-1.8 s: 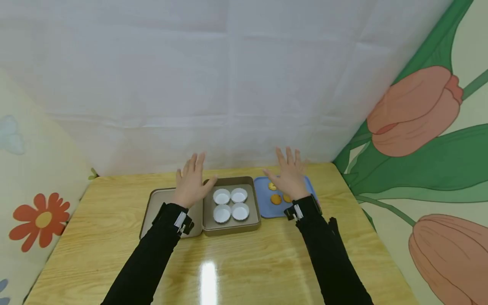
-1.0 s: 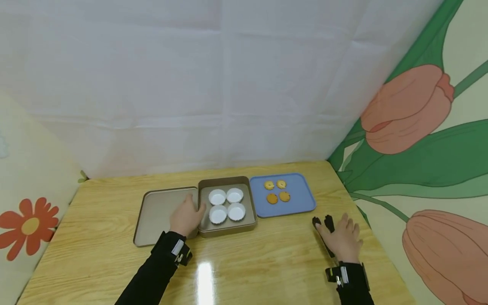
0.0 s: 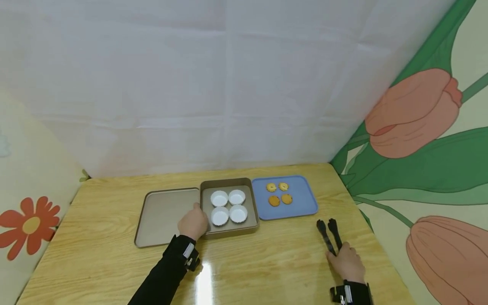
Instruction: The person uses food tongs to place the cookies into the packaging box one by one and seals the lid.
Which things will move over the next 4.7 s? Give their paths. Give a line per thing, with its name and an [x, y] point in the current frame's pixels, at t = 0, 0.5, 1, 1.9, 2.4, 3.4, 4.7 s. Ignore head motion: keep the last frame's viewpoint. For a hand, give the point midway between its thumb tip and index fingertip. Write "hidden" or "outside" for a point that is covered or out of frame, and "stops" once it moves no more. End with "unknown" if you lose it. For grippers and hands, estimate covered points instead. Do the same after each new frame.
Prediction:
black-tipped metal food tongs: [342, 257] [335, 231] [314, 201] [306, 193] [306, 191] [306, 191] [264, 196]
small yellow swirl cookie: [284, 186] [284, 186] [284, 186] [284, 186] [284, 186] [287, 184] [240, 192]
right hand: [330, 255] [324, 227] [301, 195] [292, 195] [292, 195] [293, 193] [247, 198]

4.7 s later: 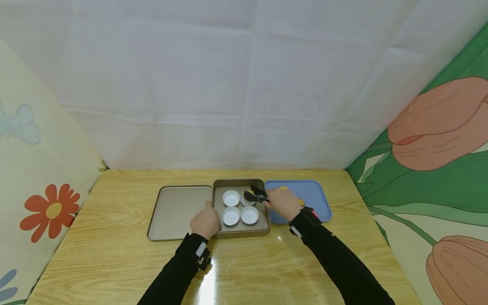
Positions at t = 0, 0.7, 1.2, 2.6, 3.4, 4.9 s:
black-tipped metal food tongs: [279, 202] [277, 202] [280, 202] [329, 218] [327, 213] [280, 218]
round golden-brown cookie: [301, 202] [301, 202] [301, 202] [301, 202] [301, 202] [250, 212]
right hand: [259, 200] [257, 201] [259, 198] [310, 213] [308, 212] [259, 216]

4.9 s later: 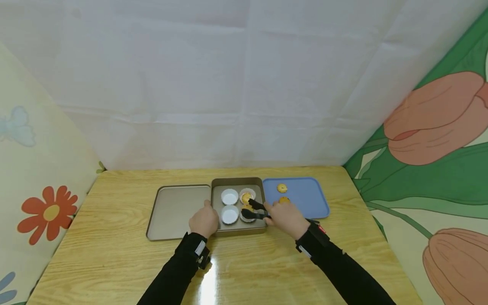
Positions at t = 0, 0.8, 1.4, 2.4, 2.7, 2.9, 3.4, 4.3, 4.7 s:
black-tipped metal food tongs: [279, 215] [280, 216] [284, 212] [307, 199] [306, 197] [305, 195] [306, 196] [289, 190] [264, 194]
small yellow swirl cookie: [282, 188] [282, 188] [282, 188] [282, 188] [282, 188] [282, 188] [284, 187] [261, 175] [235, 186]
right hand: [258, 214] [259, 215] [264, 205] [290, 195] [290, 196] [289, 196] [291, 197] [268, 183] [243, 191]

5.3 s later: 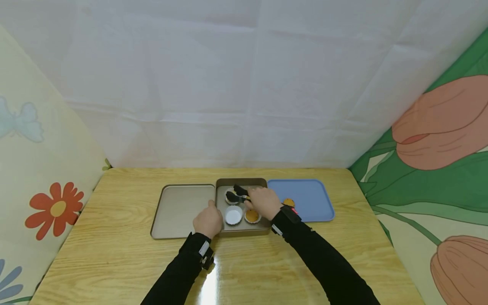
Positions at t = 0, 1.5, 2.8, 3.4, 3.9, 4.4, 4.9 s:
black-tipped metal food tongs: [262, 202] [315, 213] [317, 210] [282, 210] [268, 217] stops
round golden-brown cookie: [288, 203] [288, 203] [292, 199] [248, 197] [235, 209] stops
right hand: [241, 200] [297, 203] [299, 210] [259, 204] [245, 216] stops

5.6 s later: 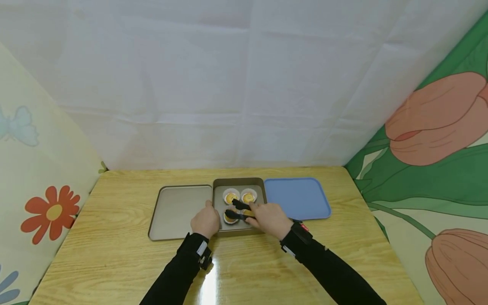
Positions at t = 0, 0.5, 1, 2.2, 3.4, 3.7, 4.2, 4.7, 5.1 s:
black-tipped metal food tongs: [266, 217] [281, 217] [325, 227] [367, 255] stops
left hand: [204, 207] [204, 207] [203, 207] [203, 206] [203, 207] [204, 207] [198, 205] [200, 233] [201, 239]
right hand: [241, 214] [258, 208] [309, 213] [353, 238] [352, 239] [344, 231] [308, 219] [297, 219] [294, 222]

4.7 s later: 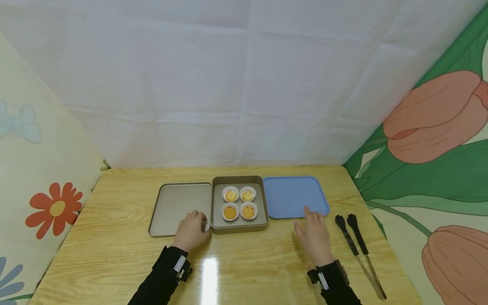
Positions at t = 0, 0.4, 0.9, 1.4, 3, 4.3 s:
square metal box lid: [181, 209] [181, 210] [174, 211] [176, 204] [266, 180] [249, 179]
left hand: [200, 230] [200, 236] [193, 230] [193, 217] [253, 222] [209, 184]
right hand: [295, 216] [292, 219] [290, 219] [283, 215] [245, 180] [273, 172]

